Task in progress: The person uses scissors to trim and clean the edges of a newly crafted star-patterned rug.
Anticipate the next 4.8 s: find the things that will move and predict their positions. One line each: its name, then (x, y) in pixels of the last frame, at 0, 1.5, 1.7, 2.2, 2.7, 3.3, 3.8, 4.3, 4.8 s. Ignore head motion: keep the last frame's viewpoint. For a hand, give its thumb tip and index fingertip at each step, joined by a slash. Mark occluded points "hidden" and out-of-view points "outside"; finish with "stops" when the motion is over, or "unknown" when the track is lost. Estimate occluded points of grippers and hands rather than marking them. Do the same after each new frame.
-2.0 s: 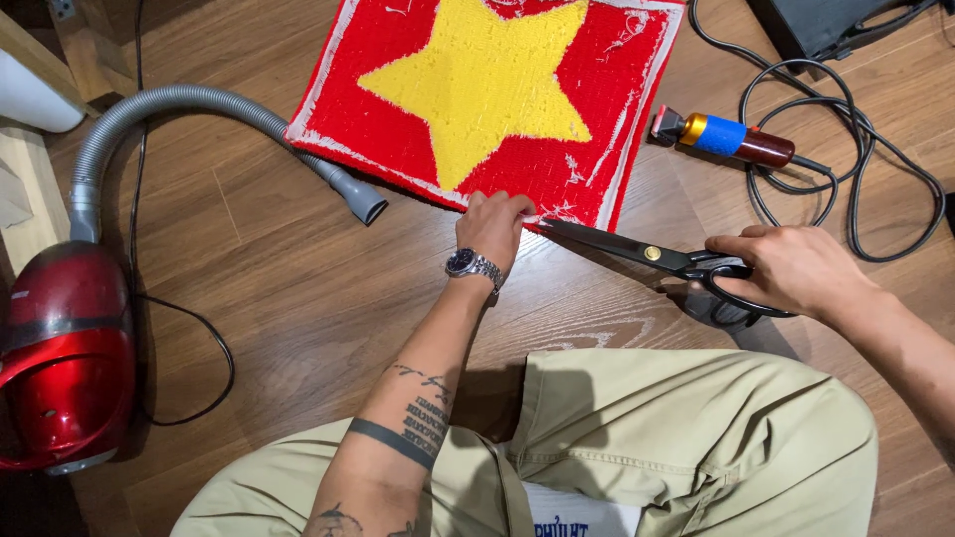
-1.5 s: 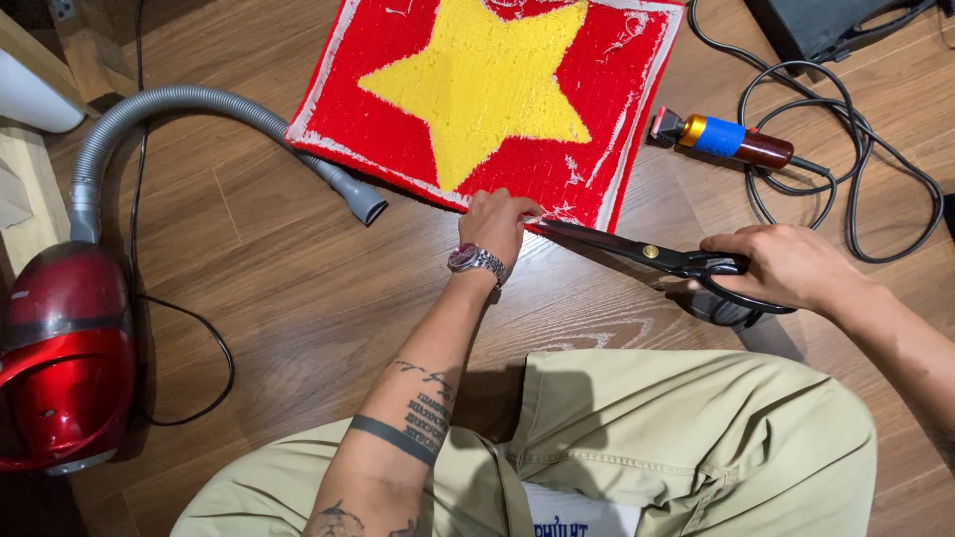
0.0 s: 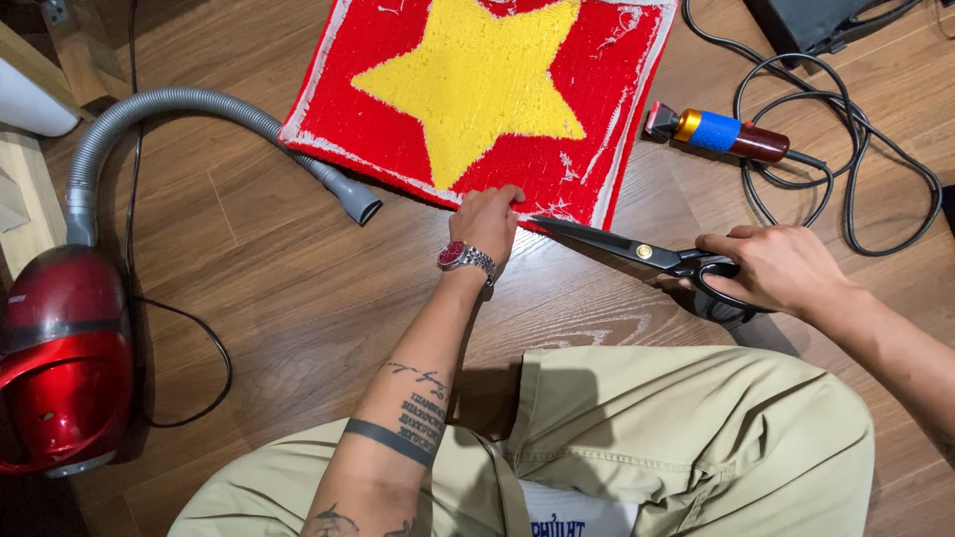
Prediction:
right hand: (702, 279)/(705, 243) (711, 264)/(706, 235) (689, 278)/(708, 251) (708, 279)/(718, 251) (704, 288)/(722, 261) (707, 281)/(714, 252) (709, 276)/(717, 247) (708, 275)/(714, 253) (697, 283)/(718, 259)

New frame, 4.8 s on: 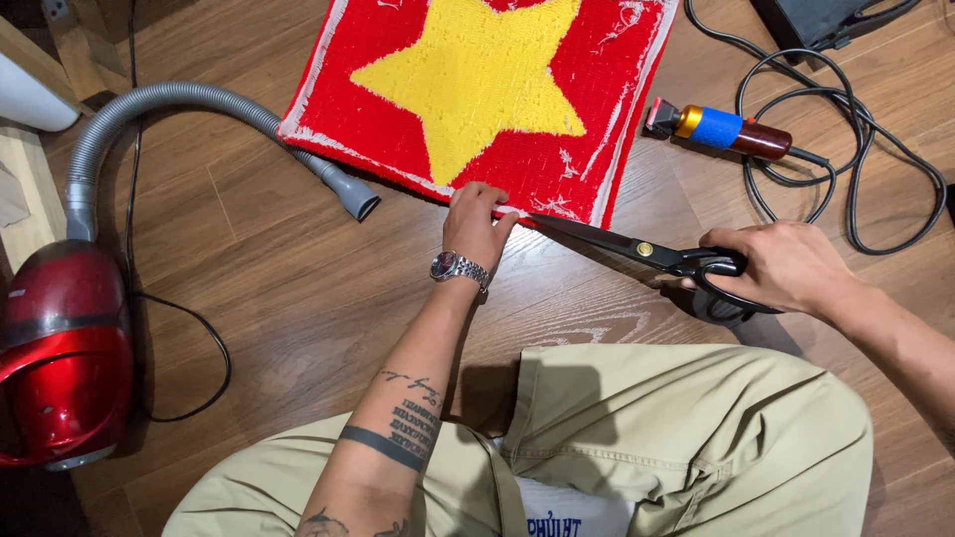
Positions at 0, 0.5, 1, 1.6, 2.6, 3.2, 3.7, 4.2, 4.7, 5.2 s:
large black scissors: (648, 251) (643, 245) (643, 246) (636, 247) (632, 249) stops
left hand: (509, 217)/(504, 203) (498, 208)/(493, 205) (493, 217)/(488, 200) stops
right hand: (699, 282)/(721, 258) (692, 277)/(714, 255) (703, 270)/(709, 246) (697, 267)/(701, 239) (689, 271)/(705, 249) (694, 269)/(699, 239) (684, 271)/(697, 242) (688, 269)/(696, 239) (690, 269)/(703, 240) (684, 271)/(699, 250)

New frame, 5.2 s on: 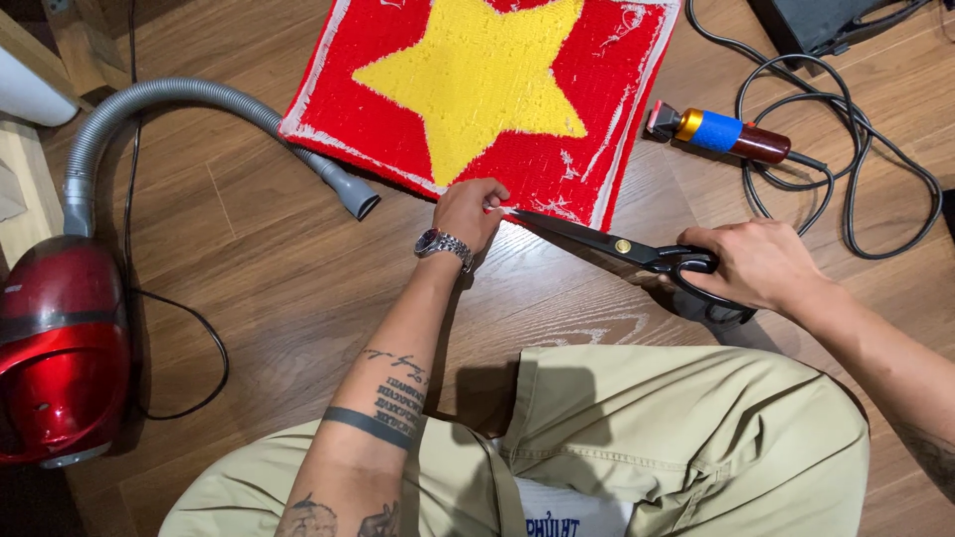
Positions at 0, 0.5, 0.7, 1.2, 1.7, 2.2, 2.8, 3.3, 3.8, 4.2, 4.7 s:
large black scissors: (627, 249) (626, 248) (629, 248) (622, 247) (622, 246) (625, 240) (625, 237) (622, 236) (622, 233) (622, 235) (635, 228)
left hand: (490, 214)/(502, 202) (493, 214)/(501, 201) (492, 214)/(502, 202) (492, 213)/(500, 202) (492, 214)/(500, 201) (492, 215)/(500, 202) (492, 215)/(500, 202) (487, 209)/(497, 197) (485, 211)/(495, 195) (484, 210)/(496, 196) (487, 208)/(480, 203)
right hand: (685, 274)/(699, 254) (674, 279)/(688, 263) (677, 281)/(701, 261) (677, 275)/(695, 259) (684, 270)/(687, 240) (690, 261)/(693, 233) (695, 259)/(703, 239) (677, 261)/(697, 236) (692, 253)/(699, 231) (692, 258)/(699, 235) (676, 263)/(710, 253)

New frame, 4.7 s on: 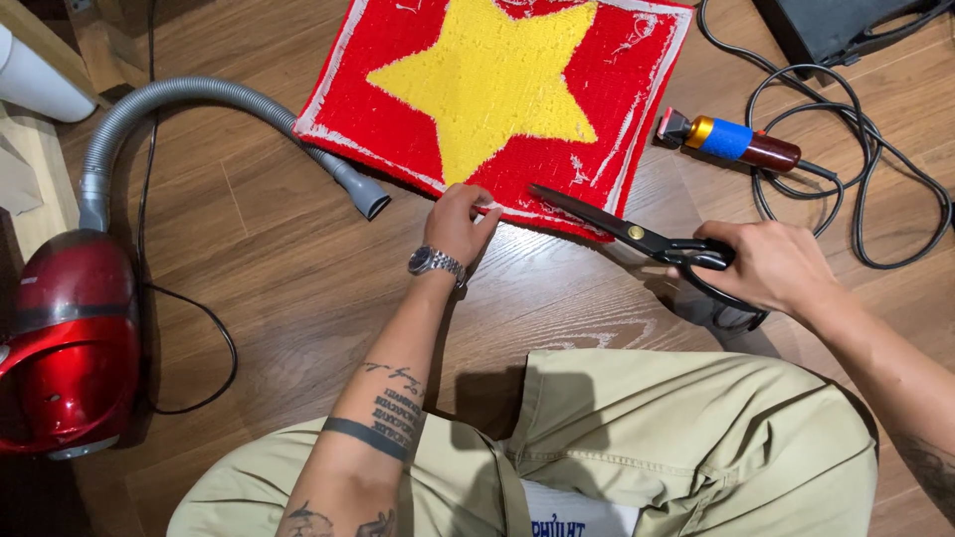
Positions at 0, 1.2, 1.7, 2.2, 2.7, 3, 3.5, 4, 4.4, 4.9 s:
large black scissors: (640, 234) (633, 249) (641, 257) (645, 248) (643, 246) (641, 244) (642, 241) (639, 242) stops
left hand: (493, 212)/(487, 207) (500, 216)/(505, 215) (500, 216)/(502, 219) (514, 220)/(514, 214) (514, 219)/(511, 213) (511, 216)/(509, 219) (509, 221)/(514, 215) stops
right hand: (681, 269)/(714, 260) (699, 273)/(704, 243) (703, 281)/(710, 249) (700, 278)/(715, 247) (708, 265)/(715, 238) (701, 266)/(710, 237) (697, 267)/(709, 235) (706, 261)/(707, 233) (705, 263)/(710, 233) (706, 270)/(712, 242)

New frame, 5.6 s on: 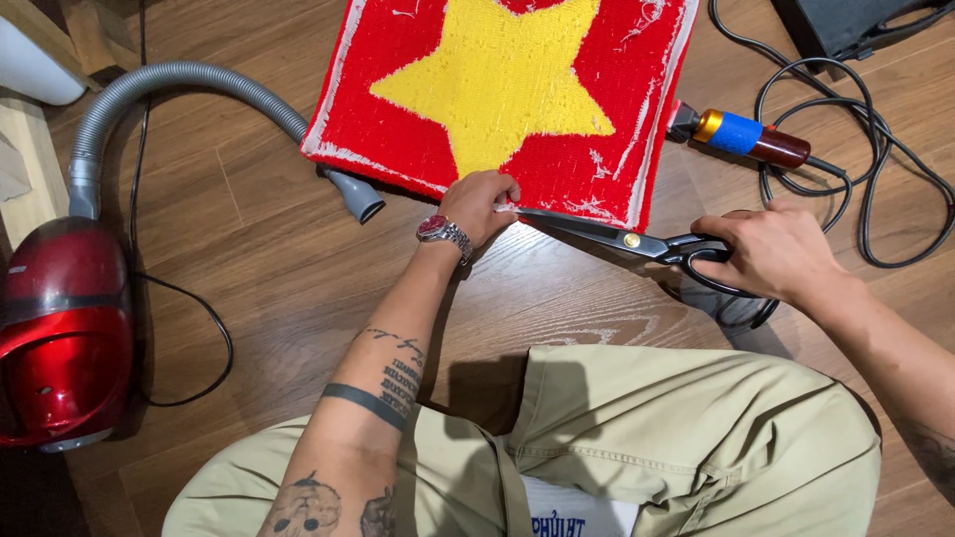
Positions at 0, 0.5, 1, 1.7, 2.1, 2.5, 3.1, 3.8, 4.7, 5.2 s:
left hand: (508, 218)/(510, 206) (506, 218)/(508, 208) (506, 208)/(506, 211) (501, 205)/(501, 209) (501, 207)/(501, 210) (501, 214)/(513, 191) (503, 206)/(499, 212) (502, 203)/(500, 207) (496, 206)/(493, 209) (494, 203)/(493, 207)
right hand: (702, 264)/(711, 234) (702, 259)/(707, 230) (699, 264)/(708, 236) (700, 266)/(707, 237) (694, 263)/(702, 238) (691, 259)/(709, 239) (696, 268)/(706, 242) (685, 257)/(691, 236) (678, 266)/(696, 244) (676, 262)/(685, 241)

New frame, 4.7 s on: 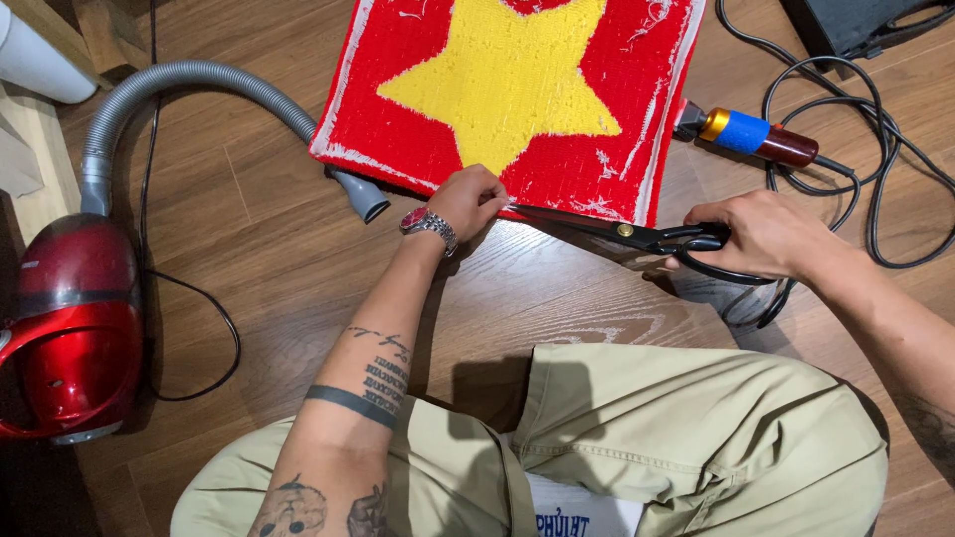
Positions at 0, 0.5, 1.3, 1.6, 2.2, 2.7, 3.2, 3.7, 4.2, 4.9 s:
large black scissors: (630, 231) (625, 233) (624, 232) (623, 233) (618, 230) (614, 233) (606, 230) stops
left hand: (498, 203)/(495, 206) (496, 200)/(495, 204) (495, 199)/(495, 202) (495, 198)/(494, 202) (496, 187)/(494, 193) (484, 204)/(491, 197) (476, 209)/(484, 197) (476, 208)/(485, 197) (474, 209)/(483, 196) (479, 202)/(481, 198)
right hand: (682, 264)/(700, 242) (679, 260)/(689, 239) (670, 264)/(691, 245) (670, 264)/(687, 247) (667, 257)/(692, 240) (668, 254)/(690, 243) (664, 251)/(675, 230) (673, 249)/(674, 219) (673, 241)/(690, 227) (659, 259)/(684, 234)

